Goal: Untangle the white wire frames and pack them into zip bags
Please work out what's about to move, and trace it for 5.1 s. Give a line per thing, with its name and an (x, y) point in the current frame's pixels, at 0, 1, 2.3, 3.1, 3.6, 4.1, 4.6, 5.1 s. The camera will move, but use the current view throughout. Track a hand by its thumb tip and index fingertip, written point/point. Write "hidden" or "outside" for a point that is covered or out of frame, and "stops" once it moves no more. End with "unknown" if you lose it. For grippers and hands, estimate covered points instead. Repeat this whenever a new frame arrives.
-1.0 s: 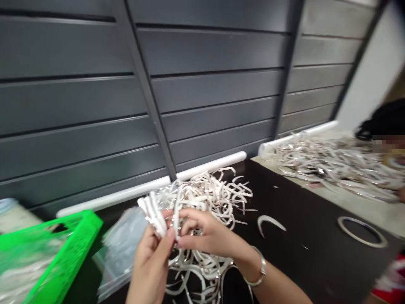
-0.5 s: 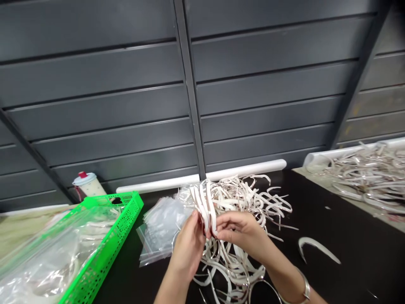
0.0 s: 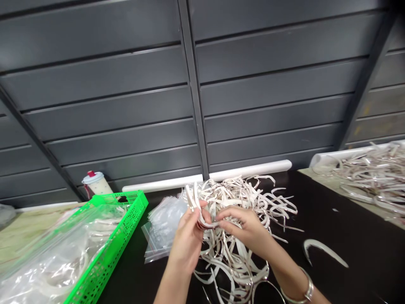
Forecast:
bundle of white wire frames: (200, 215) (191, 227) (193, 224) (177, 214) (178, 212) (183, 210) stops
curved white wire frame: hidden hidden hidden hidden (237, 210) (234, 204) (222, 210) (232, 192)
left hand: (198, 206)/(205, 204) (177, 206)/(181, 204) (177, 207)/(177, 208) (174, 201)/(180, 206) (176, 202)/(183, 208) (184, 200)/(189, 209) stops
right hand: (220, 222)/(217, 224) (221, 229)/(219, 231) (211, 229)/(208, 232) (244, 204)/(243, 208) (226, 207)/(226, 201) (236, 208)/(230, 204) (219, 213)/(221, 212) (230, 197)/(235, 205)

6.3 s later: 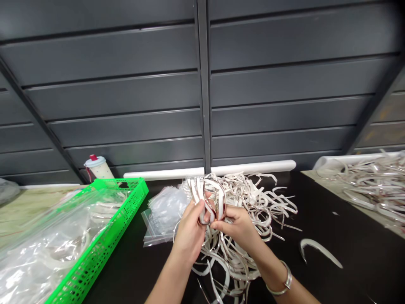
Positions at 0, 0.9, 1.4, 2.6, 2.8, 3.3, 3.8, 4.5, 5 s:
bundle of white wire frames: (200, 199) (220, 221) (213, 217) (208, 196) (217, 200) (221, 202) (220, 205) (208, 199) (207, 212)
curved white wire frame: (218, 196) (234, 229) hidden hidden hidden hidden hidden hidden hidden
left hand: (205, 198)/(210, 196) (228, 243)/(218, 245) (204, 201)/(204, 203) (220, 209)/(215, 209) (225, 213)/(222, 208) (227, 215)/(224, 213) (225, 219)/(221, 219) (209, 199)/(217, 204) (195, 197)/(194, 204)
right hand: (208, 221)/(214, 227) (231, 231)/(232, 233) (228, 218)/(228, 215) (238, 203)/(238, 198) (246, 197)/(244, 189) (247, 197)/(247, 203) (252, 191)/(248, 205) (218, 215)/(221, 219) (247, 195)/(245, 205)

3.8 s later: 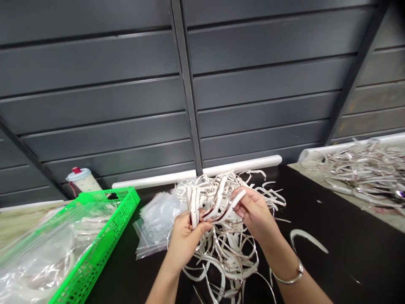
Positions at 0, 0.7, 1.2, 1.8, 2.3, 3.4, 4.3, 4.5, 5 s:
bundle of white wire frames: (208, 208) (195, 204) (194, 217) (196, 214) (192, 199) (206, 207) (209, 214) (206, 209) (215, 211)
left hand: (213, 222)/(209, 223) (195, 203)/(205, 208) (181, 203)/(181, 210) (189, 204)/(190, 208) (203, 208)/(202, 209) (217, 215)/(218, 217) (214, 213)/(220, 204) (215, 214)/(220, 206) (225, 226)/(232, 240)
right hand: (237, 191)/(235, 205) (207, 219)/(209, 223) (233, 195)/(232, 206) (219, 211)/(223, 217) (207, 216)/(207, 222) (215, 206)/(212, 213) (206, 230)/(217, 237) (204, 231)/(212, 237) (215, 217)/(222, 218)

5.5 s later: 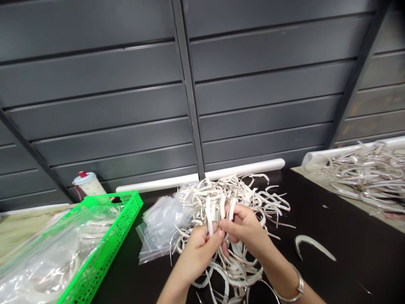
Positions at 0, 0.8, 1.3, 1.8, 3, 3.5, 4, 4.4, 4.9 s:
bundle of white wire frames: (219, 215) (220, 221) (204, 213) (218, 213) (223, 241) (298, 211) (289, 204) (265, 202) (223, 213)
clear zip bag: hidden hidden hidden hidden hidden (165, 216) (175, 214) (190, 211) (176, 220)
left hand: (226, 229)/(234, 250) (229, 235)/(235, 242) (211, 215)/(215, 221) (201, 207)/(213, 207) (214, 228)/(234, 232) (176, 210)/(173, 208) unknown
right hand: (216, 224)/(223, 225) (217, 212)/(204, 216) (203, 253)/(203, 229) (214, 228)/(214, 239) (215, 292)/(215, 298) (276, 234)/(264, 245) (255, 207)/(248, 218) (231, 197)/(225, 195) (206, 221)/(203, 223)

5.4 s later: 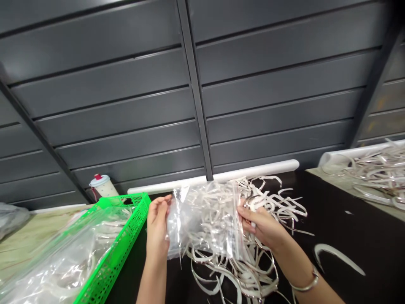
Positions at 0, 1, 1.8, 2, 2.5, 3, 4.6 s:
bundle of white wire frames: (256, 206) (246, 222) (247, 226) (256, 217) (279, 223) (271, 271) (240, 243)
clear zip bag: (205, 221) (224, 248) (220, 247) (224, 247) (232, 250) (225, 242) (258, 256)
left hand: (167, 200)/(165, 200) (222, 232)/(216, 251) (213, 232)/(213, 211) (206, 226)/(212, 217) (208, 225)/(209, 229) (212, 242)/(215, 241) (227, 243)/(231, 239)
right hand: (238, 207)/(241, 215) (218, 251)/(225, 254) (224, 250)/(230, 256) (232, 233)/(235, 241) (244, 217)/(249, 229) (223, 266)/(223, 269) (225, 244)/(219, 238)

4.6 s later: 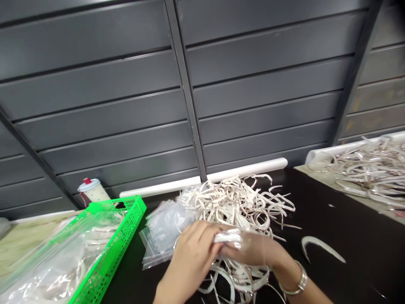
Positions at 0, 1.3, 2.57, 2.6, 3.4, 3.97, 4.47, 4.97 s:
bundle of white wire frames: (230, 240) (245, 248) (204, 247) (204, 247) (210, 254) (224, 242) (162, 214) (90, 237)
clear zip bag: (247, 252) (247, 231) (201, 228) (202, 232) (211, 241) (218, 223) (145, 206) (85, 238)
left hand: (219, 241)/(222, 237) (226, 257)/(224, 258) (181, 207)/(184, 210) (183, 207)/(187, 211) (187, 214)/(189, 223) (199, 225)/(194, 204) (147, 199)/(150, 204) (87, 209)/(76, 207)
right hand: (216, 242)/(210, 236) (270, 194)/(268, 206) (228, 215)/(226, 216) (229, 211)/(225, 209) (235, 214)/(240, 227) (228, 207)/(226, 217) (257, 194)/(254, 190) (263, 199)/(259, 196)

